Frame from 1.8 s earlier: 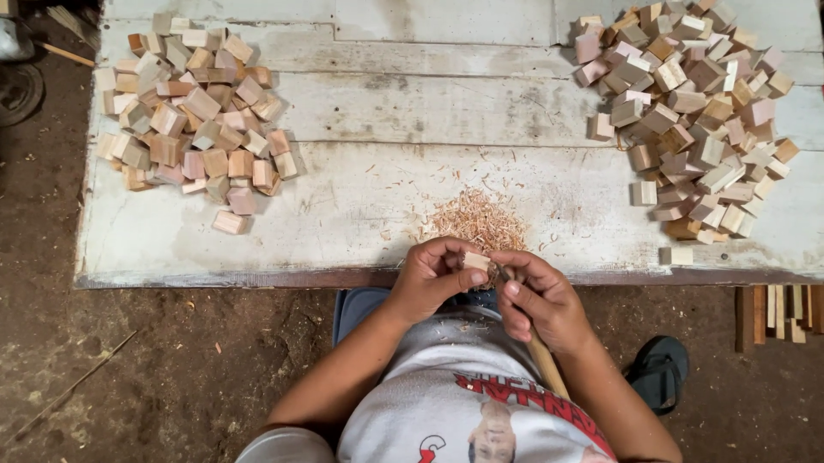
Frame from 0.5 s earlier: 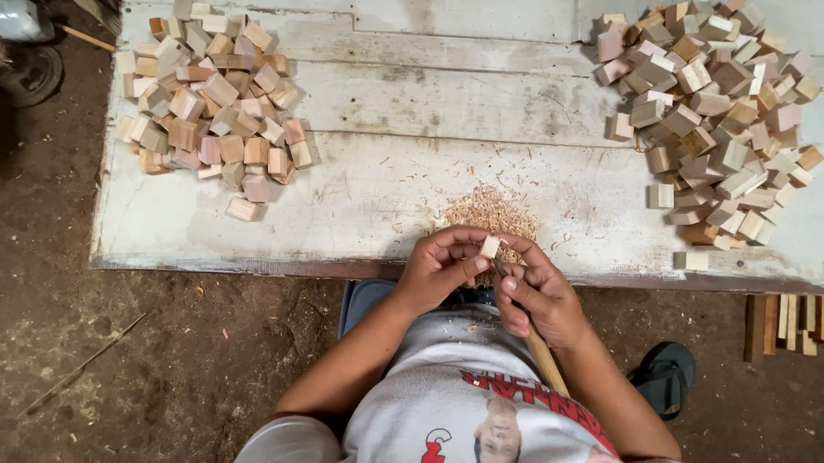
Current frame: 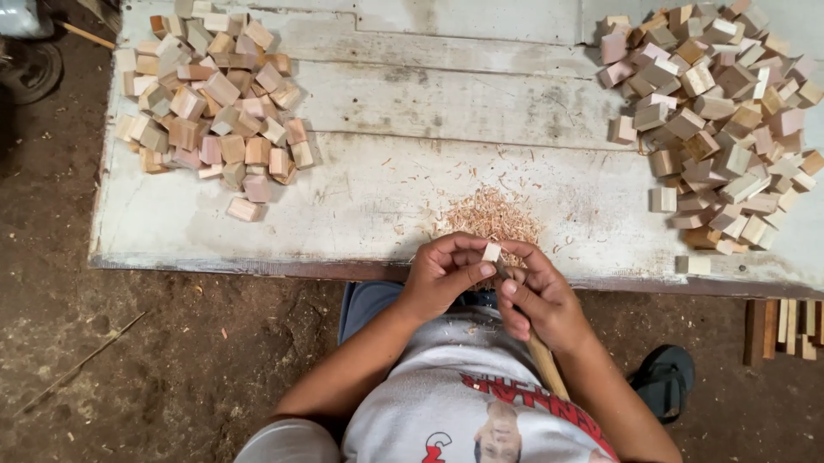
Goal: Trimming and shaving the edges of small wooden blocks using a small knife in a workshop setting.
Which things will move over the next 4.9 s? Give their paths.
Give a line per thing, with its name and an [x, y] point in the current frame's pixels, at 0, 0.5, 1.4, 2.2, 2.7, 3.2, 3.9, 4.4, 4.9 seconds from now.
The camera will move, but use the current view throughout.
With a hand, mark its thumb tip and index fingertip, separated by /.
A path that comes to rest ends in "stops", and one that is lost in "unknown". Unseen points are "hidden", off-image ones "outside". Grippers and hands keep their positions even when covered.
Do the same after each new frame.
wooden block with orange end: [492, 252] [490, 253] [487, 257] [491, 260] [489, 273] [483, 263] [474, 247] [472, 256] [479, 260]
left hand: [492, 268]/[491, 243] [480, 254]/[498, 236] [488, 271]/[484, 251] [490, 276]/[485, 256] [492, 286]/[494, 266] [482, 278]/[483, 255] [481, 256]/[477, 236] [471, 268]/[475, 240] [481, 271]/[486, 244]
right hand: [506, 284]/[495, 248] [522, 269]/[511, 245] [507, 284]/[496, 250] [510, 289]/[496, 250] [522, 272]/[511, 249] [505, 284]/[492, 258] [522, 271]/[505, 246] [491, 289]/[482, 246] [522, 267]/[512, 243]

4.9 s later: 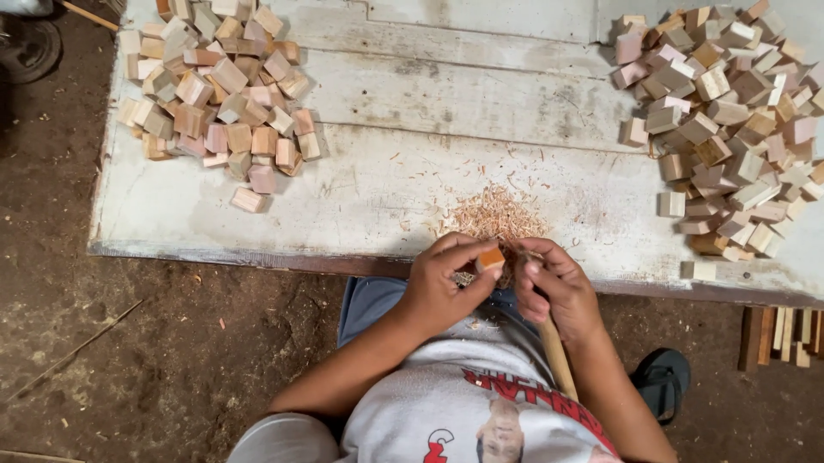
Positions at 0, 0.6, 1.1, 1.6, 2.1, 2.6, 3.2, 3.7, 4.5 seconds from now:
small knife with long wooden handle: [551, 342] [542, 352] [544, 345] [539, 348] [535, 355] [539, 351] [544, 342] [533, 347] [388, 200]
wooden block with orange end: [489, 260] [489, 259] [492, 259] [478, 246] [484, 260] [485, 263] [485, 263] [473, 259] [240, 131]
left hand: [490, 271]/[497, 243] [488, 269]/[487, 245] [487, 266]/[484, 245] [474, 254]/[479, 230] [485, 279]/[480, 249] [490, 284]/[483, 253] [486, 277]/[492, 247] [471, 266]/[480, 244] [227, 135]/[211, 131]
right hand: [530, 268]/[521, 243] [509, 284]/[495, 251] [519, 274]/[507, 249] [509, 279]/[494, 245] [498, 288]/[487, 247] [507, 285]/[494, 246] [516, 266]/[506, 245] [496, 277]/[484, 250] [262, 111]/[249, 83]

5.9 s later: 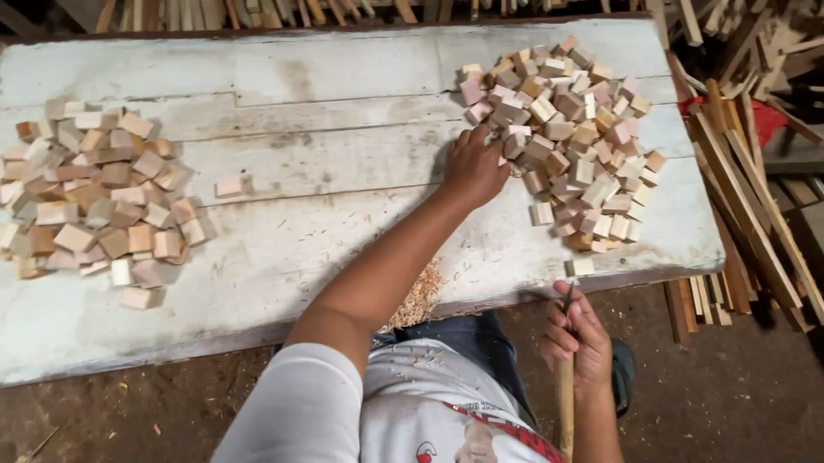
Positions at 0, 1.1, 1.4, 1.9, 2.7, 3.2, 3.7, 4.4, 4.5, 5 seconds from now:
small knife with long wooden handle: [565, 379] [467, 387] [454, 392] [453, 393] [476, 380] [449, 394] [447, 396] [448, 390] stops
left hand: [509, 165]/[502, 149] [393, 316]/[390, 282] [397, 317]/[391, 296] [395, 317]/[389, 310] [405, 325]/[395, 316] [391, 318]/[389, 303] [390, 315]/[382, 304] [389, 314]/[382, 300] [389, 314]/[382, 300] [395, 325]/[387, 293]
right hand: [572, 308]/[560, 286] [430, 323]/[421, 294] [411, 330]/[403, 292] [408, 328]/[400, 291] [441, 306]/[428, 284] [411, 338]/[396, 300] [406, 336]/[391, 306] [407, 327]/[390, 302] [407, 327]/[391, 305] [413, 325]/[400, 296]

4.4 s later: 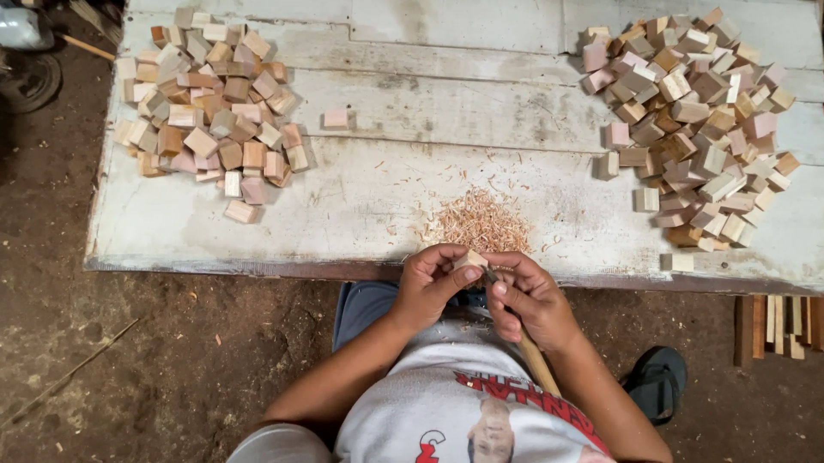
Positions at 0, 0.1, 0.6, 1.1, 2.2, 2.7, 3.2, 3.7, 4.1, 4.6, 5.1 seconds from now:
small knife with long wooden handle: [532, 352] [531, 352] [533, 352] [529, 358] [528, 354] [531, 356] [529, 360] [551, 345] [529, 346] [524, 352] [522, 354]
left hand: [479, 270]/[472, 255] [479, 270]/[472, 255] [487, 280]/[480, 249] [477, 279]/[472, 254] [471, 273]/[472, 245] [471, 280]/[471, 260] [473, 286]/[471, 264] [474, 275]/[473, 243] [473, 269]/[461, 247] [464, 266]/[455, 245] [461, 271]/[460, 251]
right hand: [496, 285]/[483, 258] [496, 286]/[483, 261] [502, 285]/[491, 255] [492, 292]/[480, 252] [491, 286]/[478, 249] [494, 289]/[482, 264] [492, 294]/[478, 265] [535, 266]/[519, 251] [501, 278]/[484, 249] [487, 288]/[473, 252] [483, 286]/[472, 255]

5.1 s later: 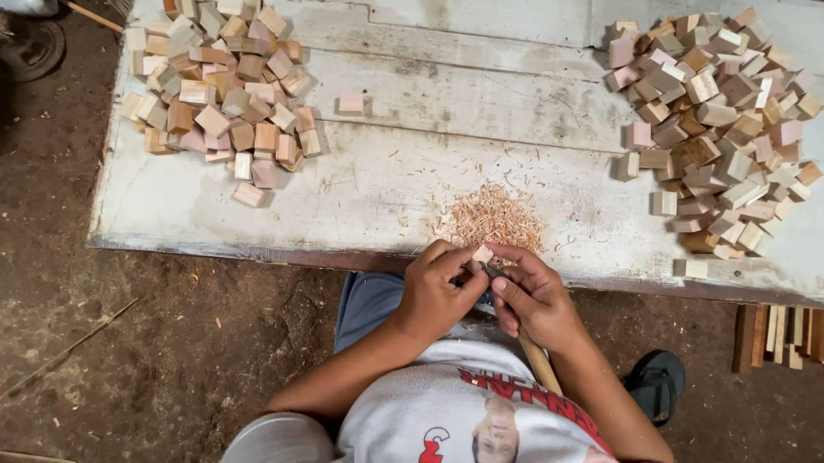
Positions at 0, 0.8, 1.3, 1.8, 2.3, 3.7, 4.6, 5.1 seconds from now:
left hand: [476, 267]/[477, 246] [486, 274]/[480, 247] [480, 278]/[479, 253] [486, 272]/[479, 243] [483, 271]/[484, 244] [486, 272]/[482, 250] [484, 279]/[482, 257] [492, 286]/[488, 248]
right hand: [497, 283]/[488, 251] [511, 290]/[497, 250] [507, 289]/[495, 262] [516, 281]/[499, 247] [504, 286]/[493, 250] stops

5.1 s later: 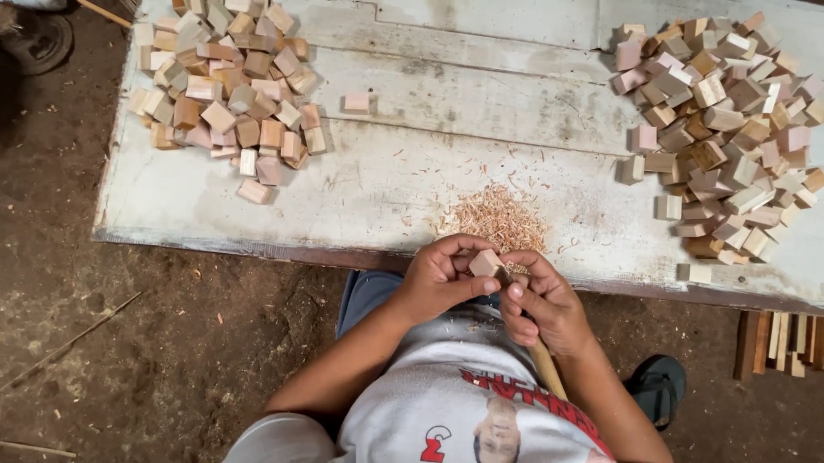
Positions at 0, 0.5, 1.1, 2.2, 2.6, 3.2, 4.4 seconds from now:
small knife with long wooden handle: [541, 356] [557, 346] [505, 304] [572, 312] [637, 371] [550, 350] [548, 359]
pale pinkish wooden block: [485, 265] [496, 273] [434, 237] [243, 70] stops
pale greenish-beige wooden block: [633, 168] [633, 168] [633, 168] [633, 168] [638, 165] [513, 245] [496, 259]
left hand: [495, 284]/[492, 246] [502, 295]/[507, 265] [444, 252]/[431, 219] [515, 149]/[517, 120] [629, 175]/[636, 161] [501, 259]/[500, 241] [501, 269]/[492, 252]
right hand: [513, 287]/[501, 258] [539, 265]/[532, 239] [455, 227]/[447, 186] [569, 223]/[554, 204] [657, 299]/[644, 280] [517, 280]/[519, 239] [518, 289]/[508, 255]

